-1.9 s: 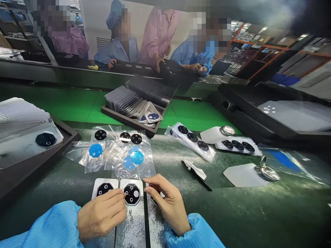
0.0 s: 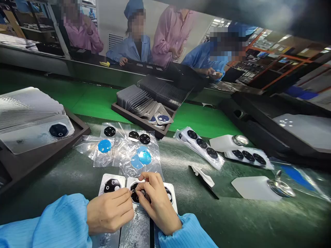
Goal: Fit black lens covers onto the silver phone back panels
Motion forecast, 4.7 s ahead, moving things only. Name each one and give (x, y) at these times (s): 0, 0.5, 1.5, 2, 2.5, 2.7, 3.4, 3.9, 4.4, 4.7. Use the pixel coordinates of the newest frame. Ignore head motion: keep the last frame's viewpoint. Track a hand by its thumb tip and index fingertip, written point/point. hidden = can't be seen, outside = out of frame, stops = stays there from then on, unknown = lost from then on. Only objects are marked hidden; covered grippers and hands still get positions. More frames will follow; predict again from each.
small black stick tool: (135, 189) hidden hidden hidden (140, 186) (155, 170) (160, 176) (161, 171) (156, 172) (137, 178)
left hand: (130, 208)/(130, 210) (132, 208)/(131, 210) (132, 208)/(131, 209) (131, 207)/(131, 210) (131, 208)/(131, 210) (132, 206)/(131, 209) (106, 211)/(106, 217) (101, 202)/(103, 208) stops
right hand: (142, 190)/(138, 193) (139, 189)/(135, 193) (140, 188)/(136, 193) (140, 187)/(136, 192) (145, 183)/(141, 186) (163, 174)/(157, 172) (163, 173)/(159, 181) (161, 171)/(162, 172) (158, 174)/(156, 171) (141, 180)/(139, 181)

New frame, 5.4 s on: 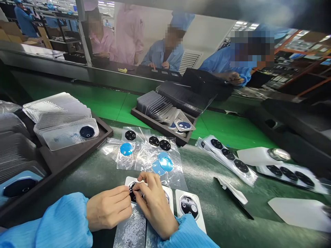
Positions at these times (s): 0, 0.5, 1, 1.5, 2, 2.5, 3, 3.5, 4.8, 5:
small black stick tool: hidden hidden hidden hidden (143, 182) (153, 175) (148, 190) hidden hidden hidden
left hand: (129, 207)/(129, 208) (130, 206)/(129, 208) (130, 204)/(128, 207) (130, 204)/(129, 208) (131, 205)/(130, 209) (132, 213)/(132, 215) (131, 216)/(131, 216) (132, 215)/(132, 217) stops
right hand: (141, 189)/(135, 191) (139, 186)/(133, 190) (138, 187)/(132, 191) (138, 185)/(132, 190) (148, 181)/(141, 183) (157, 180)/(152, 175) (152, 190)/(148, 192) (144, 197)/(139, 198) stops

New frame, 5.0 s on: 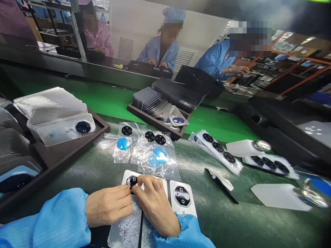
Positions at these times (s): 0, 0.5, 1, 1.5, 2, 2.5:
small black stick tool: hidden hidden hidden hidden (168, 173) (250, 208)
right hand: (140, 188)/(135, 190) (142, 187)/(138, 190) (141, 186)/(136, 189) (141, 186)/(136, 190) (172, 176)/(167, 176) (263, 232)/(250, 206)

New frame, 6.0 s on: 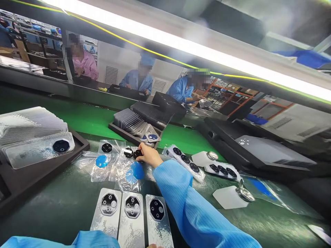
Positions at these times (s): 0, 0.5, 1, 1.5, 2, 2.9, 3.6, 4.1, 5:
silver phone back panel: (159, 224) (159, 224) (159, 224) (159, 224) (159, 224) (169, 225) (137, 188) stops
black round lens cover: (138, 154) (138, 155) (172, 174) (174, 198) (186, 196) (190, 217) (165, 173) (163, 174) (162, 175)
right hand: (137, 157)/(139, 150) (140, 161)/(136, 151) (170, 181)/(167, 167) (171, 205)/(169, 194) (182, 201)/(176, 190) (190, 230)/(174, 209) (162, 181)/(160, 171) (161, 183)/(159, 174) (161, 185)/(158, 175)

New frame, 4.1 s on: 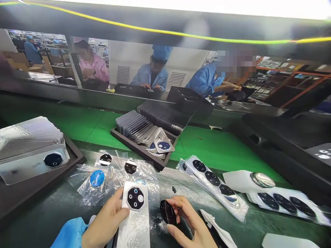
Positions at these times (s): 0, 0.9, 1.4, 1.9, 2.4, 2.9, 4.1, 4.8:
silver phone back panel: (134, 217) (134, 220) (134, 220) (137, 227) (141, 239) (141, 241) hidden (134, 246)
black round lens cover: (168, 212) (167, 214) (167, 214) (163, 216) (147, 217) (147, 217) (143, 220) (143, 220)
left hand: (135, 207)/(138, 189) (135, 208)/(140, 190) (136, 208)/(139, 188) (139, 215)/(144, 194) (143, 230)/(148, 206) (141, 226)/(146, 202) unknown
right hand: (168, 221)/(166, 204) (168, 223)/(165, 205) (169, 222)/(167, 206) (168, 229)/(163, 207) (154, 230)/(148, 208) (153, 231)/(146, 209) (145, 231)/(141, 208) (145, 233)/(142, 210)

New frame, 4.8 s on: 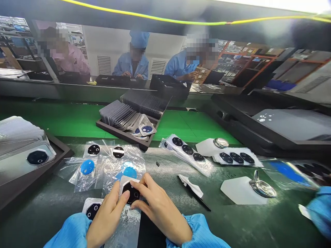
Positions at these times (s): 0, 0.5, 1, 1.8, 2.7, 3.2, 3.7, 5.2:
silver phone back panel: (128, 216) (126, 217) (126, 216) (123, 216) (128, 214) (18, 171) hidden outside
silver phone back panel: hidden hidden hidden hidden hidden (113, 243) (113, 243) outside
black round lens cover: (131, 193) (131, 193) (131, 193) (128, 190) (138, 213) (44, 158) hidden (37, 161)
left hand: (128, 190)/(128, 185) (126, 190)/(127, 196) (126, 187)/(129, 190) (135, 198)/(134, 183) (136, 208)/(133, 214) (16, 169)/(24, 170) unknown
right hand: (134, 202)/(129, 184) (134, 203)/(128, 185) (132, 200)/(129, 183) (138, 186)/(138, 185) (138, 201)/(143, 214) unknown

